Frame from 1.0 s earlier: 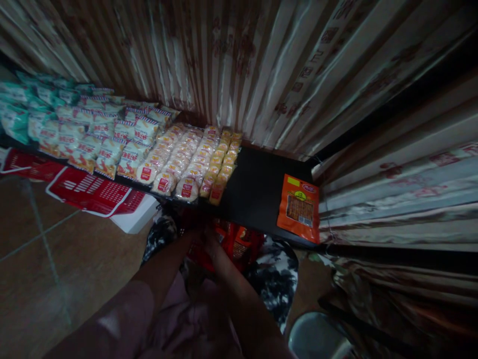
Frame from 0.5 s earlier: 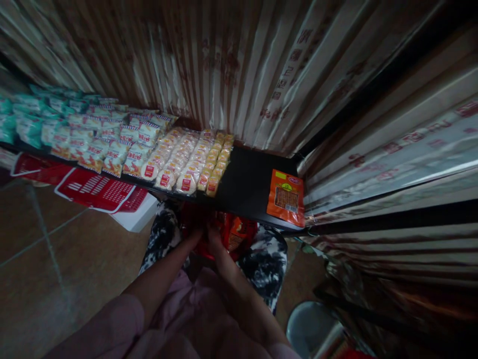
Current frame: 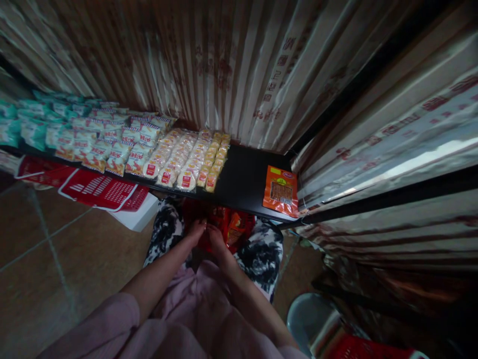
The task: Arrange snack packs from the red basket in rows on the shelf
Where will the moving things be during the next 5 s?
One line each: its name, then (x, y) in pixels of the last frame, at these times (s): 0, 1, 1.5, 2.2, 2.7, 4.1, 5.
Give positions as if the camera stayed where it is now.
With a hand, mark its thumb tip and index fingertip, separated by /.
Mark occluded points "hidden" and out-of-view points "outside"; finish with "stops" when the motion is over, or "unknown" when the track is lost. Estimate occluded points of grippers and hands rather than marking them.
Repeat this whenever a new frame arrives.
left hand: (206, 222)/(207, 223) (211, 223)/(214, 219) (211, 222)/(214, 220) (212, 223)/(216, 222) (213, 219)/(215, 220) (208, 221)/(210, 214) (216, 221)/(219, 212)
right hand: (206, 228)/(205, 224) (218, 225)/(217, 224) unknown

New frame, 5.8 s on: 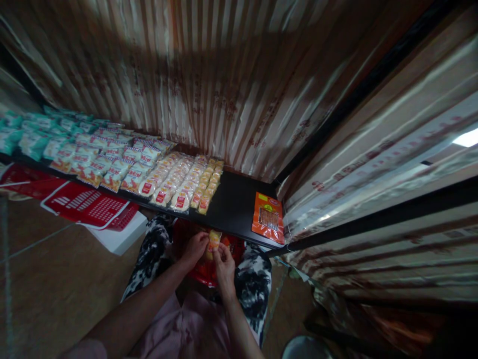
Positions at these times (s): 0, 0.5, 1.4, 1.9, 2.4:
small yellow snack pack: (214, 242) (219, 233) (227, 212) (228, 208) (231, 199)
left hand: (206, 240)/(211, 238) (209, 234)/(214, 233) (220, 219)/(222, 213) (223, 216)/(225, 210) (228, 207)/(229, 202)
right hand: (215, 248)/(216, 244) (221, 238)/(222, 235) (226, 217)/(228, 213) (229, 215)/(230, 209) (231, 207)/(233, 203)

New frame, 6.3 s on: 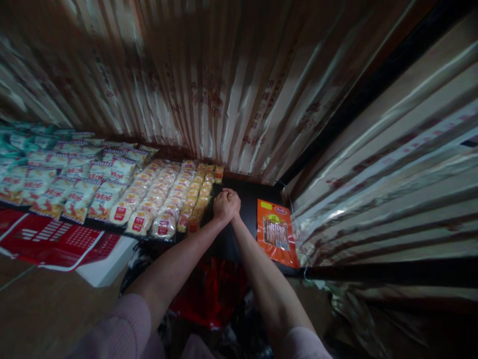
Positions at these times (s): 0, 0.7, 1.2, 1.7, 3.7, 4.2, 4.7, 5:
left hand: (228, 198)/(230, 196) (222, 230)/(224, 231) (213, 258)/(217, 249) (194, 289)/(200, 281) (188, 268)/(189, 264) (186, 273)/(188, 269) unknown
right hand: (222, 199)/(221, 194) (221, 229)/(214, 222) (213, 250)/(206, 240) (195, 278)/(188, 268) unknown

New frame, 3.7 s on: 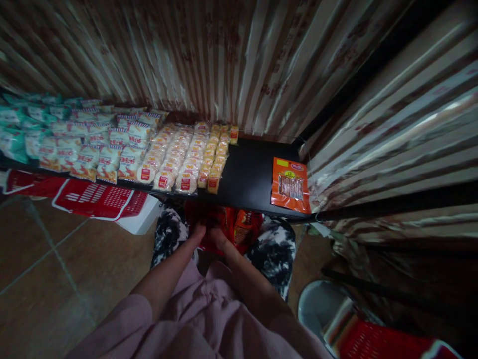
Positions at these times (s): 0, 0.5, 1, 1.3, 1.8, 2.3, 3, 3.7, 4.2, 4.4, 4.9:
small yellow snack pack: hidden hidden (210, 224) (212, 226) (217, 229) (221, 227) (220, 222) (224, 222) (228, 220) (229, 219) (232, 209)

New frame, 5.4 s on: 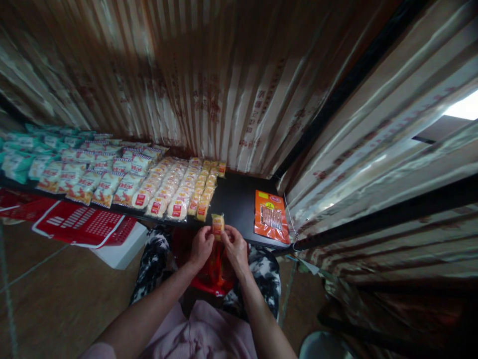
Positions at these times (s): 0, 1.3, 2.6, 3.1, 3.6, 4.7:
small yellow snack pack: (217, 225) (223, 208) (224, 198) (224, 193) (226, 190) (227, 182)
left hand: (213, 236)/(215, 231) (220, 217)/(219, 210) (225, 209)/(222, 200) (225, 201)/(225, 195) (227, 198)/(227, 194) (228, 187)/(228, 184)
right hand: (224, 231)/(223, 228) (225, 215)/(224, 213) (227, 203)/(226, 202) (227, 200)/(226, 197) (228, 197)/(227, 195) (228, 186)/(229, 186)

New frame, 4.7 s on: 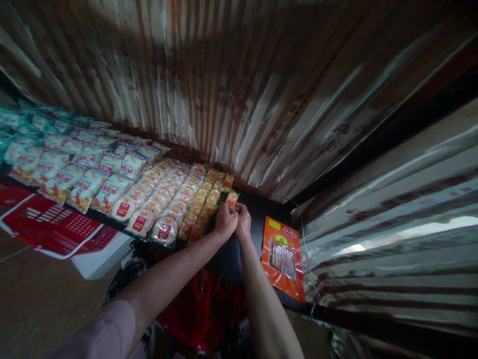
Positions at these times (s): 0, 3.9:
small yellow snack pack: (232, 200) (226, 190)
left hand: (232, 209)/(232, 203) (217, 234)/(224, 218)

